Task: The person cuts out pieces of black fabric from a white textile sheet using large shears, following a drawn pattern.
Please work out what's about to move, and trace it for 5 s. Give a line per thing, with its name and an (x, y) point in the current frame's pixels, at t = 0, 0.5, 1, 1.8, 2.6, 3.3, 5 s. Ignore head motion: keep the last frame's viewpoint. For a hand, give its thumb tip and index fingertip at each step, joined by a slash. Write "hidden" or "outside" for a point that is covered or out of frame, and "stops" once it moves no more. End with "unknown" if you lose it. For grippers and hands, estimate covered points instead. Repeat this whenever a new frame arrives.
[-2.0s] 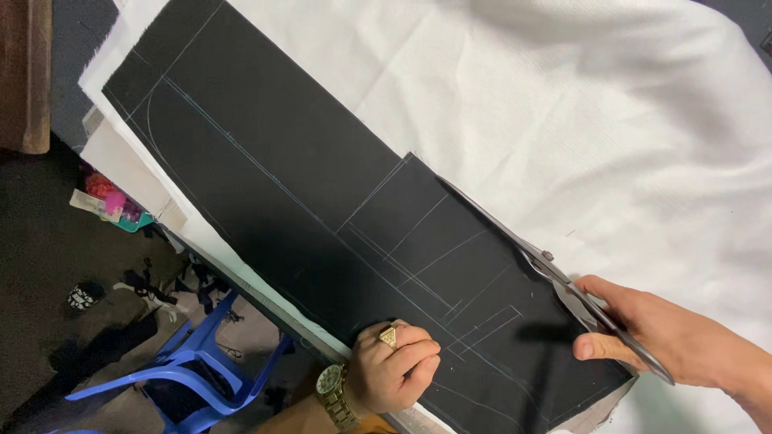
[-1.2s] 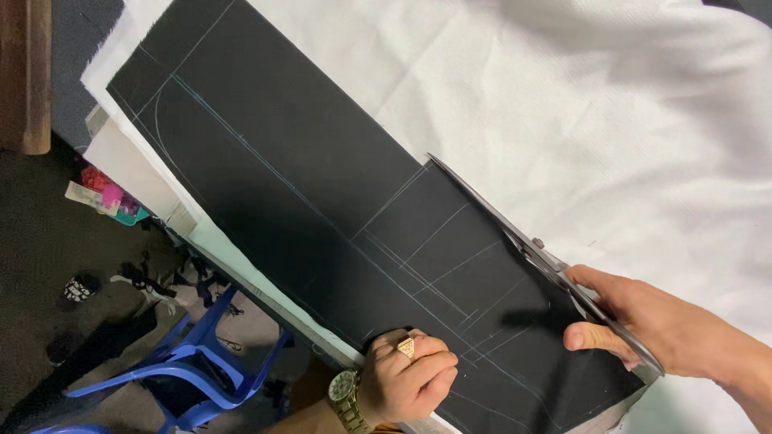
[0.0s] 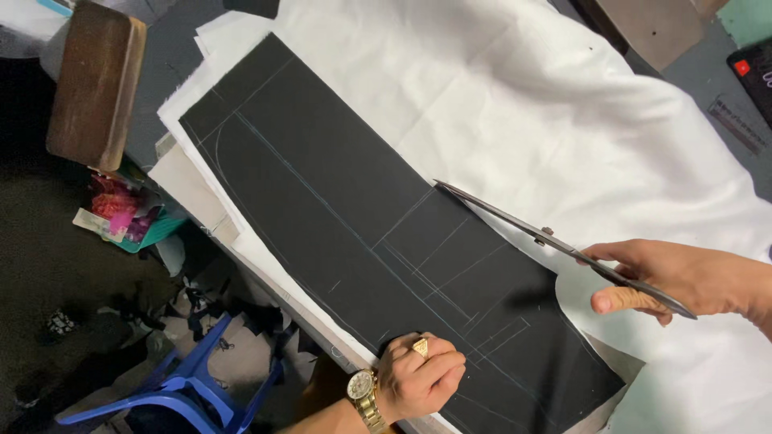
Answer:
large metal tailor's shears: (557, 245) (592, 186) (596, 172) (549, 232) (525, 236) (535, 222) (604, 202)
left hand: (457, 358)/(460, 361) (366, 305)/(368, 296) (370, 300)/(366, 287) (362, 294)/(362, 284) (362, 293)/(362, 284) (361, 295)/(363, 286) (368, 293)/(367, 286)
right hand: (588, 299)/(574, 266) (660, 238)/(623, 194) (682, 216)/(634, 196) (593, 281)/(570, 258) (558, 286)/(533, 274) (575, 274)/(557, 253) (687, 246)/(631, 207)

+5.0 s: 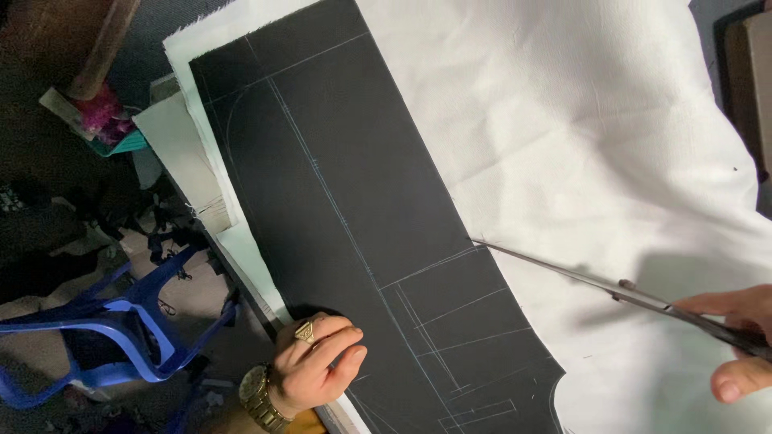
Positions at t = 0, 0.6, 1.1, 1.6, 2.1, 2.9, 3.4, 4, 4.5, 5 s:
large metal tailor's shears: (630, 297) (552, 318) (542, 325) (527, 329) (523, 329) (511, 306) (492, 272) (481, 250) (464, 213) (462, 206)
left hand: (359, 349)/(359, 331) (357, 350)/(356, 334) (357, 350)/(357, 336) (355, 350)/(355, 334) (355, 350)/(356, 334) (353, 352)/(356, 337) (342, 342)/(354, 340) (286, 225)/(276, 191) (282, 217)/(273, 183) outside
right hand: (704, 385)/(655, 312) (576, 396)/(546, 364) (560, 407)/(523, 372) (518, 402)/(500, 354) (519, 403)/(505, 359) (512, 388)/(489, 353) (493, 350)/(465, 327) (478, 326)/(467, 302) (460, 288)/(448, 263) (463, 285)/(449, 263)

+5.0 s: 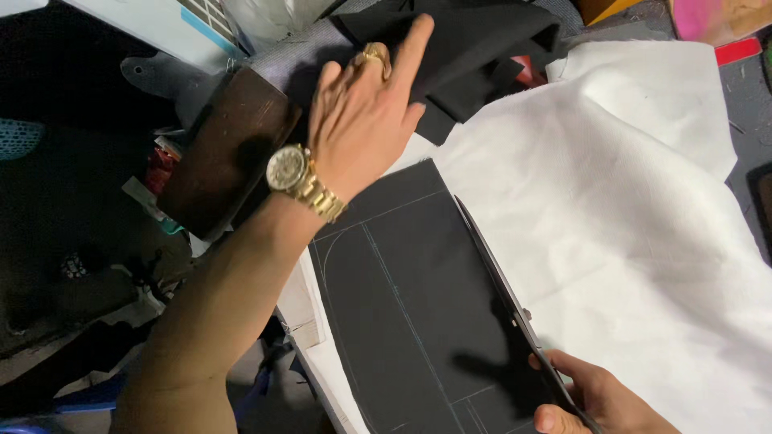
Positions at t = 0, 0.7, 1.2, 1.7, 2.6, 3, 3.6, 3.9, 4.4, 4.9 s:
large metal tailor's shears: (523, 323) (522, 318) (518, 312) (511, 304) (490, 262) (490, 261) outside outside outside outside
crumpled black fabric: (470, 54) (471, 32) (478, 31) (475, 34) (466, 40) (480, 31) (673, 286) (673, 286) (673, 286) hidden
left hand: (410, 106)/(422, 27) (396, 102)/(410, 110) (426, 79)/(420, 89) (423, 76)/(422, 87) (422, 72)/(421, 84) (430, 74)/(426, 85) (539, 226)/(545, 223) outside outside outside
right hand: (535, 411)/(513, 376) (534, 401)/(505, 368) (532, 396)/(507, 358) (516, 386)/(499, 357) (493, 338)/(486, 302) (497, 339)/(486, 310) outside outside outside outside

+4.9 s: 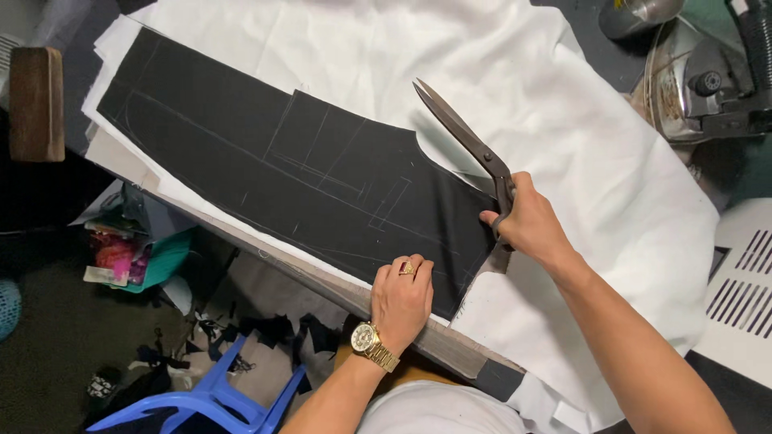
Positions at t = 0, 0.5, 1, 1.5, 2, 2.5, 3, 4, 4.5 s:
large metal tailor's shears: (482, 154) (507, 133) (534, 330) (545, 369) (519, 348) (511, 350) (510, 353) (481, 338) (463, 331)
thin white fabric strip: hidden hidden hidden (458, 335) (441, 328) (439, 329) (437, 327) (432, 325) (397, 312)
left hand: (427, 274)/(431, 265) (427, 277)/(429, 267) (430, 323)/(436, 322) (448, 362)/(456, 348) (436, 323)/(445, 335) (437, 326)/(445, 335) (436, 324)/(445, 335) (430, 328)/(437, 335) (381, 298)/(391, 307)
right hand: (482, 219)/(506, 193) (505, 196)/(528, 168) (559, 383)/(554, 381) (586, 415)/(573, 416) (563, 399)/(542, 390) (551, 407)/(525, 382) (546, 407)/(538, 394) (517, 385)/(513, 382) (495, 373)/(493, 375)

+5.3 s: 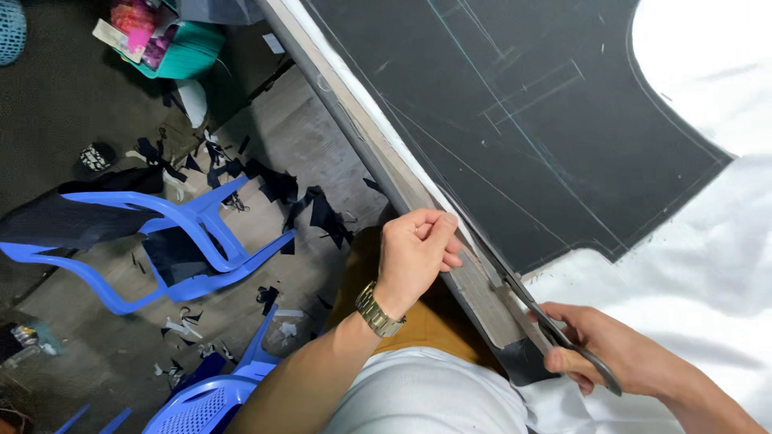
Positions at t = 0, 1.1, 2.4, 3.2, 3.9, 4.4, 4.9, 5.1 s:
large metal tailor's shears: (519, 291) (499, 260) (453, 200) (432, 172) (408, 137) (396, 121) (393, 112) (372, 90)
thin white fabric strip: (466, 237) (440, 206) (395, 141) (384, 132) (356, 87) (344, 68) (344, 72) (344, 75)
left hand: (452, 219)/(458, 228) (429, 183)/(434, 198) (374, 112)/(379, 128) (373, 115)/(378, 128) (339, 69)/(325, 76) (327, 52)/(318, 66) (330, 63)/(323, 68) (333, 64)/(325, 68)
right hand: (537, 358)/(527, 348) (523, 319)/(497, 306) (476, 258)/(467, 265) (445, 223)/(459, 234) (410, 184)/(420, 202) (405, 163)/(398, 179) (403, 166)/(393, 175) (376, 125)/(377, 158)

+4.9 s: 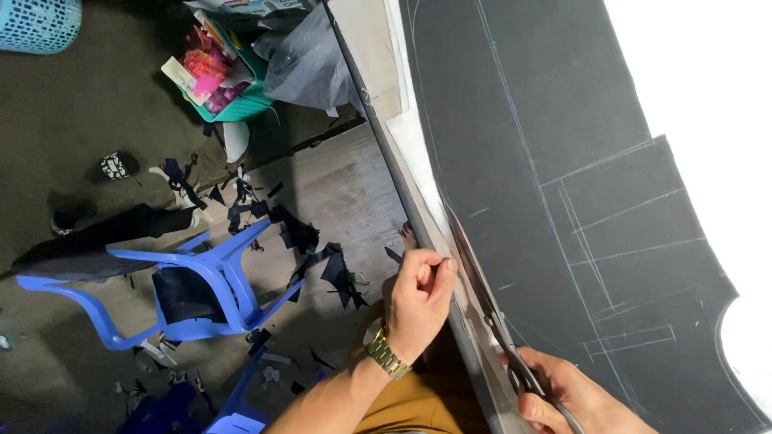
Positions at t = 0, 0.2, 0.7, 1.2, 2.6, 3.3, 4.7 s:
large metal tailor's shears: (498, 325) (488, 311) (482, 303) (466, 284) (446, 212) (434, 177) (427, 137)
left hand: (449, 266)/(441, 267) (451, 268)/(442, 268) (410, 204)/(406, 185) (414, 189)/(404, 152) (407, 169)/(405, 135) (381, 48)/(371, 11) outside
right hand: (511, 400)/(491, 389) (506, 379)/(478, 368) (505, 368)/(486, 372) (473, 350)/(461, 345) (456, 269)/(435, 279) (443, 228)/(428, 252) (436, 178)/(412, 200)

